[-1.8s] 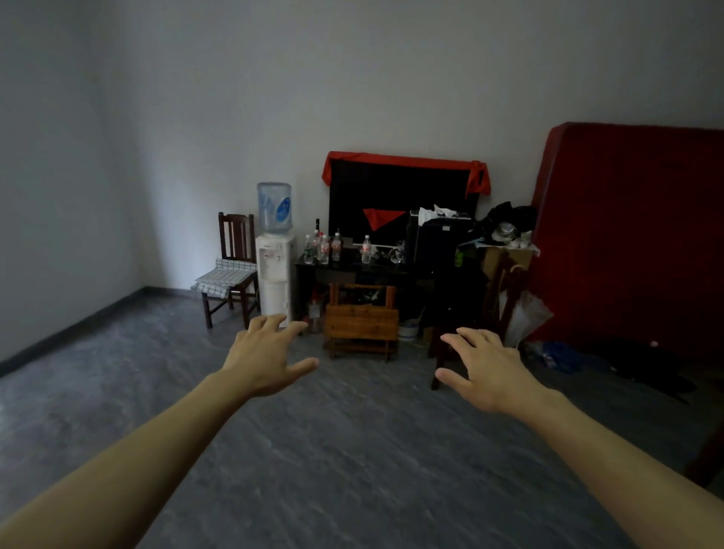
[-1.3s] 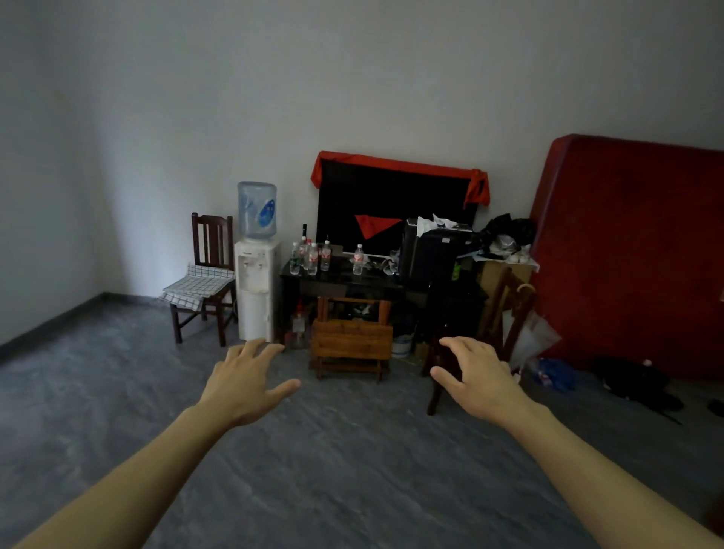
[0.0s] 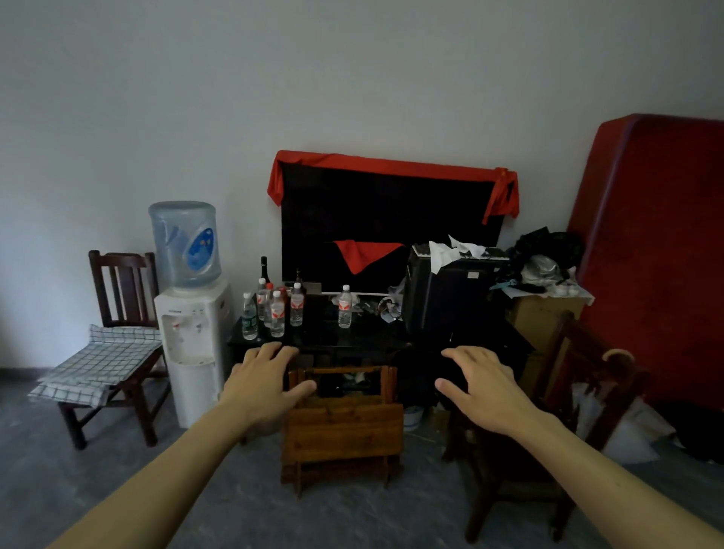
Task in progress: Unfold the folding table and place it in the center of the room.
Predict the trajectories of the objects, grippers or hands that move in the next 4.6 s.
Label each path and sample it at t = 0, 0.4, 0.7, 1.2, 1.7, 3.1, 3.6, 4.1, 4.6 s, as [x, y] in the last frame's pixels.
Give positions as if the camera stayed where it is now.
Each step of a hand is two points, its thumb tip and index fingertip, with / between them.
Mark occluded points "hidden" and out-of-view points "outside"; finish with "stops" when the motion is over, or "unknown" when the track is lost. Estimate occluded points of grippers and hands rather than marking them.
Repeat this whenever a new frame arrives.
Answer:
wooden folding table: [343, 428] [343, 428] [343, 428] [343, 428] [343, 428] [347, 431] [340, 420] [305, 379] [250, 410]
left hand: [314, 382]/[297, 346] [319, 342]/[306, 327] [332, 320]/[322, 306] [336, 316]/[326, 310] [329, 323]/[324, 319] [330, 379]/[329, 375] [324, 377]/[326, 375] [300, 326]/[300, 328] [235, 355]/[233, 355]
right hand: [436, 377]/[443, 347] [397, 339]/[405, 321] [398, 307]/[403, 295] [385, 310]/[387, 305] [363, 324]/[366, 321] [353, 385]/[354, 379] [350, 378]/[348, 375] [330, 327]/[331, 324] [266, 335]/[267, 333]

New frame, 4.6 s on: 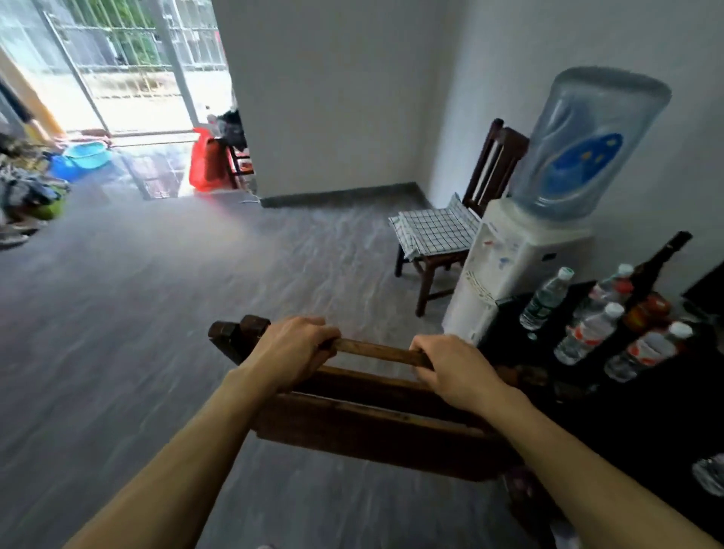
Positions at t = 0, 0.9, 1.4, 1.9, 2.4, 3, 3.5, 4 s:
wooden folding table: [373, 402] [205, 293] [209, 229] [205, 213] [210, 234] [205, 254] [210, 250] [199, 247]
left hand: [337, 348]/[340, 345] [151, 241]/[153, 238] [161, 188]/[163, 186] [166, 181]/[165, 181] [179, 215]/[182, 211] [176, 236]/[179, 235] [191, 234]/[189, 226] [226, 233]/[208, 227]
right hand: [416, 366]/[417, 366] [211, 241]/[212, 240] [209, 187]/[208, 187] [204, 183]/[202, 181] [212, 214]/[210, 212] [208, 237]/[206, 233] [205, 234]/[207, 232] [227, 229]/[221, 228]

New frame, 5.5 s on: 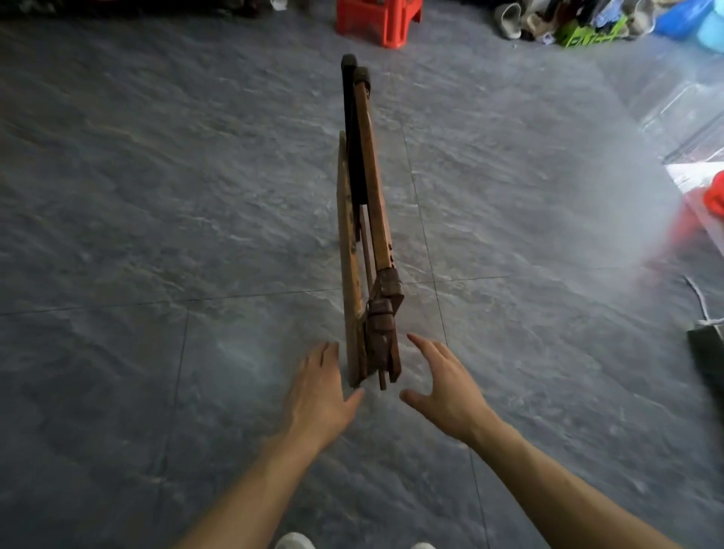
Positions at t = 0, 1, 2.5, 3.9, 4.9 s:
wooden folding table: [365, 243] [367, 280] [327, 203] [336, 164] [341, 171]
left hand: [367, 380]/[336, 331] [375, 365]/[357, 325] [162, 311]/[186, 259] [133, 267]/[176, 220] [148, 276]/[226, 229]
right hand: [396, 390]/[410, 326] [377, 359]/[392, 314] [462, 276]/[446, 242] [570, 214]/[500, 183] [564, 237]/[496, 215]

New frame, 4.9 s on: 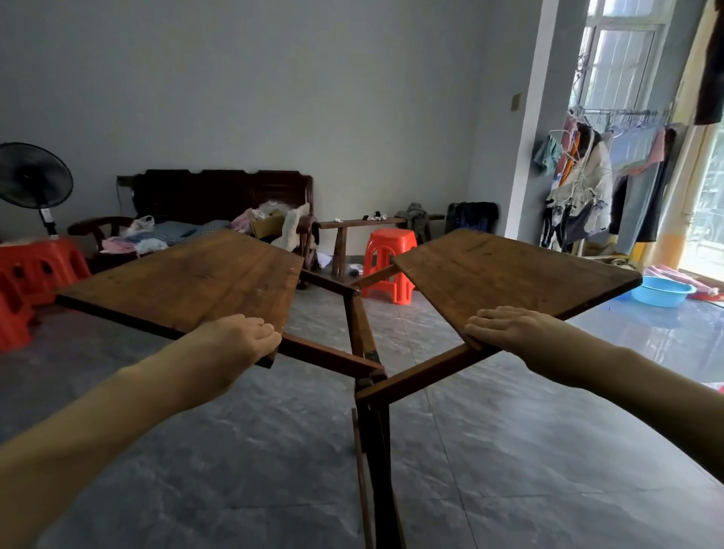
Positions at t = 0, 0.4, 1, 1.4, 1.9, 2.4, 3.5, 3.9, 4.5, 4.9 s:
wooden folding table: [360, 319] [369, 328] [371, 332] [383, 327] [428, 354] [445, 397] [455, 401] [455, 415] [452, 422] [452, 422]
left hand: [240, 346]/[291, 326] [211, 410]/[275, 370] [220, 410]/[284, 371] [296, 372]/[350, 349] [374, 412]/[419, 383] [429, 477]/[446, 451] [451, 478]/[464, 464] [470, 518]/[481, 479] [453, 497]/[455, 460] [407, 491]/[415, 429]
right hand: [502, 338]/[455, 327] [539, 375]/[481, 353] [527, 374]/[473, 354] [501, 383]/[448, 366] [512, 431]/[464, 407] [503, 491]/[491, 471] [517, 488]/[492, 456] [523, 528]/[489, 466] [490, 499]/[487, 440] [477, 481]/[484, 435]

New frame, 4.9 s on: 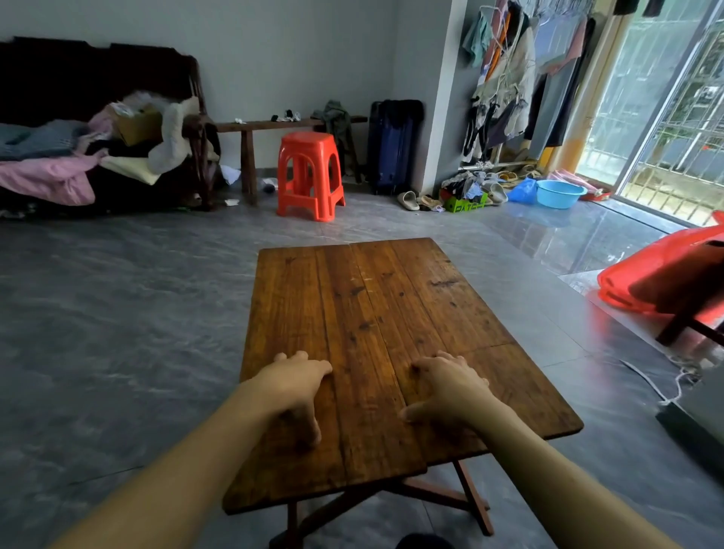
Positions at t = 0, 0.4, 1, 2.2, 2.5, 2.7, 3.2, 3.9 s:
left hand: [319, 444]/[329, 366] [315, 433]/[320, 360] outside [239, 6]/[261, 19] [249, 3]/[273, 12] [276, 6]/[299, 15] [349, 61]/[364, 70] [381, 154]/[390, 167]
right hand: [401, 413]/[408, 359] [396, 406]/[411, 355] outside [298, 9]/[336, 17] [263, 8]/[305, 13] [281, 10]/[318, 14] [339, 95]/[360, 111] [322, 159]/[324, 172]

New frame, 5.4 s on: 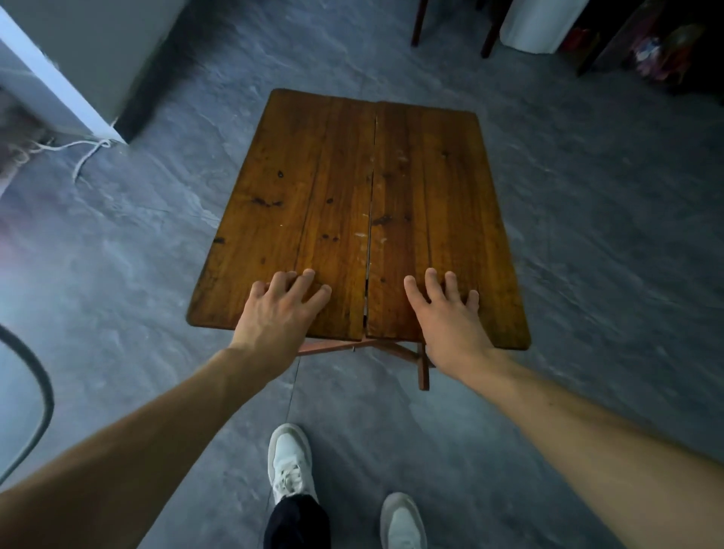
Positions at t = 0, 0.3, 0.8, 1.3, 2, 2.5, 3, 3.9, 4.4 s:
wooden folding table: [369, 215] [369, 275] [344, 329] [349, 340] [349, 340] [349, 340] [349, 340] [367, 338] [465, 367]
left hand: [303, 332]/[330, 281] [288, 441]/[318, 378] [225, 495]/[270, 437] [307, 538]/[284, 453] [401, 401]/[363, 379] [483, 403]/[415, 393] [477, 448]/[436, 413] [496, 454]/[463, 426] [617, 494]/[577, 459]
right hand: [437, 335]/[412, 271] [446, 422]/[418, 349] [393, 505]/[356, 436] [350, 520]/[355, 432] [434, 345]/[406, 303] [500, 366]/[426, 317] [487, 353]/[432, 320] [487, 279]/[455, 297] [581, 300]/[552, 322]

